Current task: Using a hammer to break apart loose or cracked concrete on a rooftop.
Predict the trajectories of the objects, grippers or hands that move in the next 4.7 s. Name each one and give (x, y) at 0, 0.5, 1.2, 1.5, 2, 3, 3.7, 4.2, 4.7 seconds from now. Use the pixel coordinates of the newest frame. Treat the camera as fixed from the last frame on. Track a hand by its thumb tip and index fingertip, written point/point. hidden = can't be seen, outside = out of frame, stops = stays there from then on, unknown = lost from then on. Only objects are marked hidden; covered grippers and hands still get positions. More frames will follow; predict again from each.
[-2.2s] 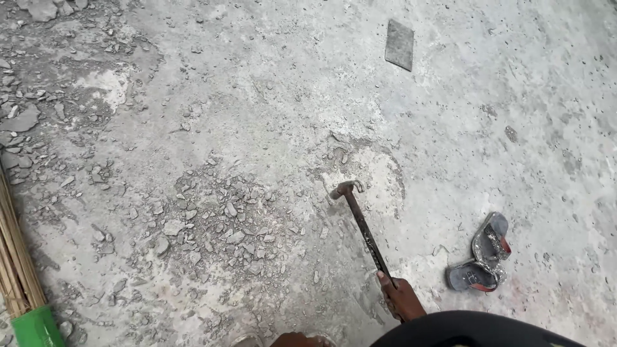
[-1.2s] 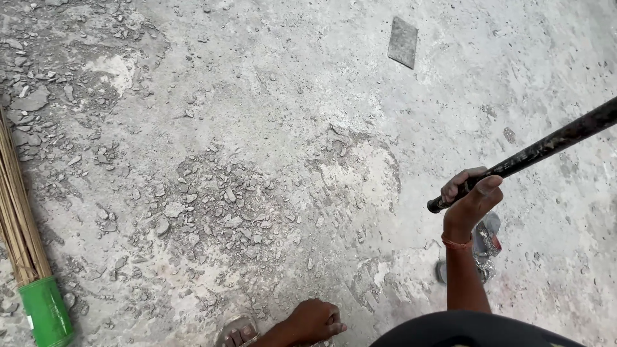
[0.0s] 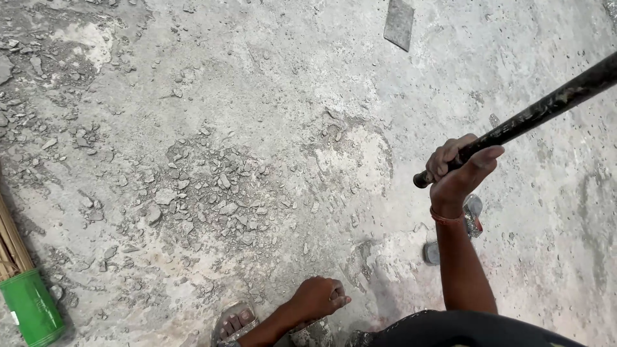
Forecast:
claw hammer with black handle: (540, 113) (506, 93) (558, 88) (395, 159) (360, 164) (576, 109) (549, 93) (477, 67) (431, 142)
left hand: (348, 302)/(338, 303) (348, 299)/(339, 299) (346, 297)/(338, 298) (336, 287)/(327, 289) (341, 291)/(332, 293) (334, 286)/(327, 288) (330, 289)/(323, 291) (328, 285)/(322, 291) (323, 273)/(320, 280)
right hand: (498, 151)/(454, 160) (478, 151)/(444, 171) (533, 125)/(478, 141) (402, 180)/(393, 204) (365, 184)/(360, 208) (522, 150)/(478, 155) (500, 139)/(467, 145) (486, 118)/(472, 148) (443, 170)/(438, 196)

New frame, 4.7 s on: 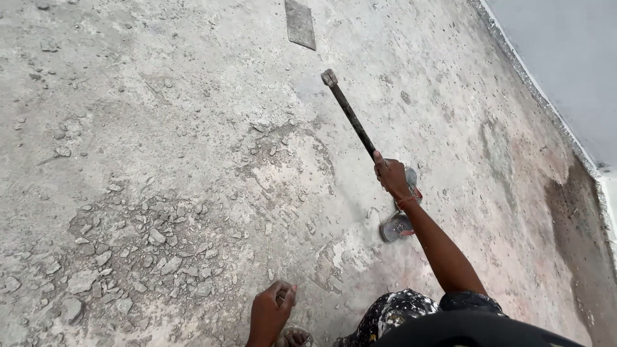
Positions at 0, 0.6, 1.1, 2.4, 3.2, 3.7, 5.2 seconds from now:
claw hammer with black handle: (359, 128) (353, 135) (301, 153) (292, 155) (290, 105) (215, 252) (159, 243)
left hand: (293, 289)/(293, 296) (292, 285)/(290, 291) (300, 288)/(297, 296) (301, 282)/(298, 288) (292, 277)/(289, 284) (234, 280)/(248, 287) (136, 281)/(144, 322)
right hand: (376, 152)/(378, 177) (361, 152)/(355, 174) (311, 171)/(314, 194) (305, 171)/(307, 196) (326, 156)/(324, 182) (257, 284)/(266, 307) (272, 330)/(272, 339)

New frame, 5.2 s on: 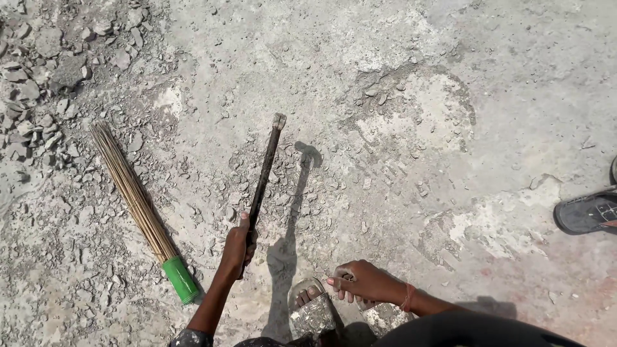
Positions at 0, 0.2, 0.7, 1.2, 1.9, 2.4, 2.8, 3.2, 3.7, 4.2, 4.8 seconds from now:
claw hammer with black handle: (261, 188) (185, 124) (218, 155) (264, 162) (162, 116) (225, 164) (127, 204) (140, 98) (238, 136) (251, 180) (277, 191)
left hand: (243, 212)/(250, 239) (208, 192)/(231, 208) (209, 206)/(224, 231) (246, 200)/(253, 227) (187, 197)/(212, 213) (229, 202)/(246, 225) (217, 220)/(239, 216) (183, 186)/(217, 193) (221, 202)/(237, 226) (253, 210)/(267, 233) (268, 219)/(266, 245)
right hand: (330, 280)/(337, 288) (325, 282)/(330, 289) (329, 272)/(337, 281) (332, 273)/(339, 286) (330, 281)/(335, 293) (328, 282)/(336, 296) (327, 270)/(333, 284) (326, 269)/(332, 283) (330, 275)/(338, 291) (335, 266)/(344, 282) (329, 262)/(340, 277)

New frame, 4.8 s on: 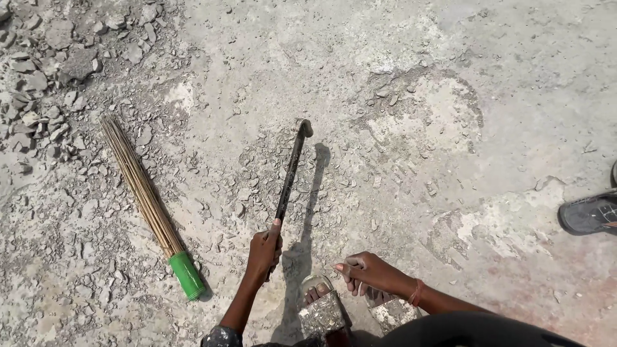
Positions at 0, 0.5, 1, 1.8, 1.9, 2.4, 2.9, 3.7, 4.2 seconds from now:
claw hammer with black handle: (286, 191) (273, 179) (115, 167) (256, 192) (237, 162) (262, 200) (161, 234) (250, 211) (256, 222)
left hand: (276, 219)/(274, 245) (268, 220)/(276, 230) (205, 210)/(234, 205) (255, 226)/(263, 251) (231, 199)/(244, 227) (248, 231)/(256, 257) (223, 265)/(246, 256) (250, 244)/(266, 266) (262, 253)/(271, 277)

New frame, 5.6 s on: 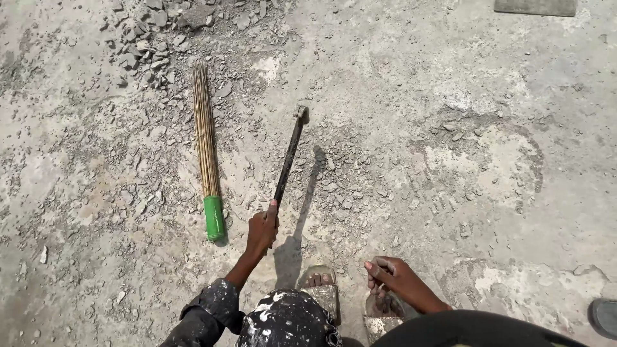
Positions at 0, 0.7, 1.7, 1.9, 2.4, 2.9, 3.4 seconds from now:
claw hammer with black handle: (285, 172) (438, 208) (412, 210) (407, 207) (393, 201) (401, 214) (404, 219)
left hand: (273, 202)/(274, 228) (319, 59)/(306, 83) (273, 103)/(256, 110) (281, 111)/(266, 115) (273, 116)/(262, 114) stops
right hand: (366, 267)/(369, 284) (421, 213)/(425, 223) (388, 232)/(393, 239) (377, 224)/(383, 230) (366, 219)/(380, 226) (373, 228)/(380, 236) (381, 232)/(387, 237)

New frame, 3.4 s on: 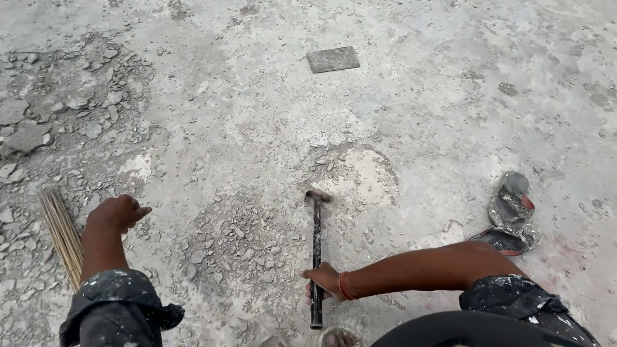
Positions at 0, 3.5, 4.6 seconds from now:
claw hammer with black handle: (317, 253) hidden (393, 222)
left hand: (151, 210)/(137, 216) (152, 208)/(133, 214) (144, 222)/(126, 232)

